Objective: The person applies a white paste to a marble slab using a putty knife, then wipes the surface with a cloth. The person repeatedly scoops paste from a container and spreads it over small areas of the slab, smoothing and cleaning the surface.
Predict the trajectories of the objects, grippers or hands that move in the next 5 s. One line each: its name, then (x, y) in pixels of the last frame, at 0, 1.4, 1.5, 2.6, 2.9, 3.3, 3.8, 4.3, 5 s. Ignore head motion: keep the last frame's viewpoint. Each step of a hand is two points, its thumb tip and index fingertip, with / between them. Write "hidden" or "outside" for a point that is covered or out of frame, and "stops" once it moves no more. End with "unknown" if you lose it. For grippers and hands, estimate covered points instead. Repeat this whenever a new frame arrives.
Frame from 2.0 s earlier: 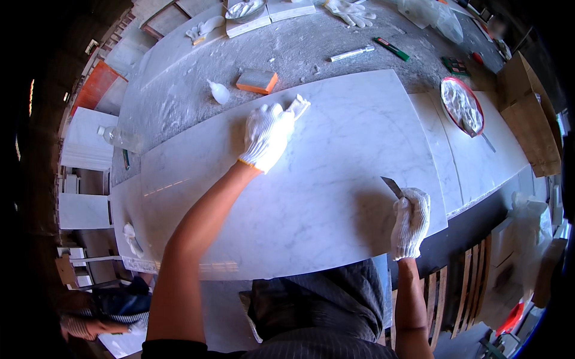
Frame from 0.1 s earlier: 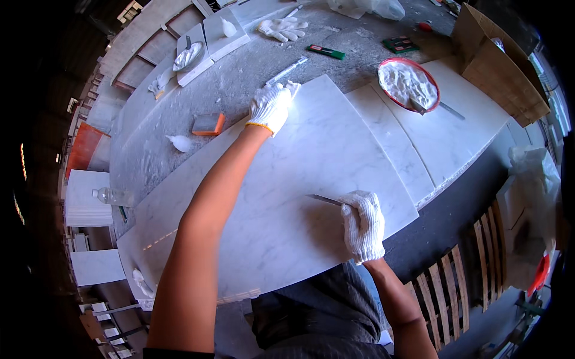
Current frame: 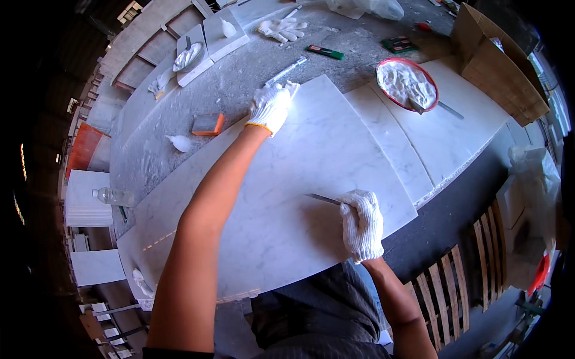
small white cloth: (292, 89) (327, 124) (326, 106) (403, 198) (361, 172) (301, 143) (339, 260) (218, 180) (365, 169)
flat metal scraper blade: (325, 199) (326, 204) (325, 206) (426, 252) (445, 260) (424, 258) (429, 261) (405, 248) (391, 250)
left hand: (279, 100)/(280, 101) (312, 140)/(313, 139) (314, 120)/(314, 119) (382, 208)/(385, 202) (338, 183)/(336, 183) (299, 156)/(290, 159) (333, 253)/(339, 251) (214, 195)/(212, 188) (359, 183)/(363, 176)
right hand: (344, 208)/(343, 200) (341, 212)/(342, 202) (340, 214)/(341, 203) (382, 227)/(380, 220) (435, 269)/(425, 263) (415, 267)/(404, 262) (415, 272)/(404, 264) (393, 264)/(383, 257) (384, 267)/(374, 260)

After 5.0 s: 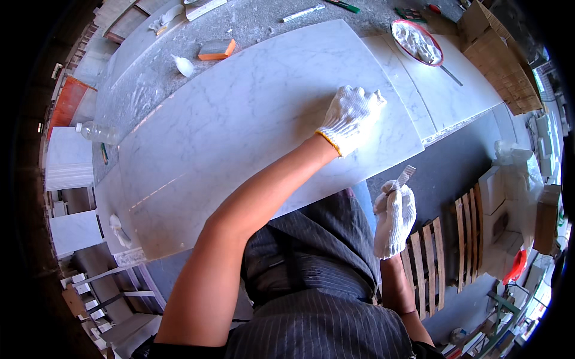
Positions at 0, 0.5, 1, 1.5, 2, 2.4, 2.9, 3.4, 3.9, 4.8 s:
small white cloth: (378, 101) (384, 121) (361, 133) (216, 99) (222, 94) (292, 151) (303, 148) (318, 144) (338, 139) (130, 150)
flat metal scraper blade: (405, 176) (414, 178) (409, 184) (387, 175) (378, 172) (380, 174) (409, 171) (415, 167) (421, 164) (374, 159)
left hand: (372, 112)/(376, 107) (376, 123)/(380, 115) (354, 135)/(352, 128) (215, 101)/(213, 104) (230, 105)/(228, 109) (284, 170)/(286, 154) (314, 250)/(312, 232) (368, 333)/(370, 315) (324, 155)/(320, 149) (131, 158)/(131, 156)
right hand: (399, 192)/(386, 189) (405, 193)/(390, 192) (401, 197)/(386, 193) (381, 190)/(369, 191) (372, 188)/(360, 188) (377, 193)/(364, 191) (400, 190)/(388, 187) (409, 189)/(401, 185) (409, 181)/(396, 178) (372, 174)/(361, 177)

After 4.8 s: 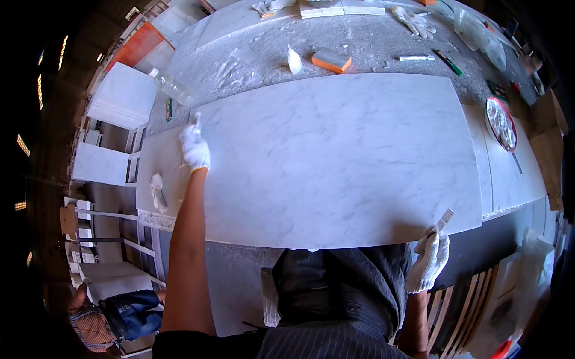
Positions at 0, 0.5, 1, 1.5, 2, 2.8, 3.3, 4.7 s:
small white cloth: (196, 121) (370, 119) (278, 87) (272, 82) (274, 80) (333, 74) (281, 76) (278, 86)
flat metal scraper blade: (444, 220) (442, 220) (444, 216) (443, 217) (432, 213) (410, 211) (408, 218) (401, 215)
left hand: (195, 129)/(195, 127) (347, 123)/(351, 120) (275, 94)/(274, 94) (273, 92)/(269, 92) (276, 84)/(275, 88) (342, 79)/(338, 83) (289, 82)/(286, 84) (275, 88)/(270, 93)
right hand: (439, 233)/(427, 232) (438, 233)/(424, 230) (440, 229)/(427, 227) (438, 228)/(425, 228) (432, 225)/(422, 227) (418, 228)/(414, 226) stops

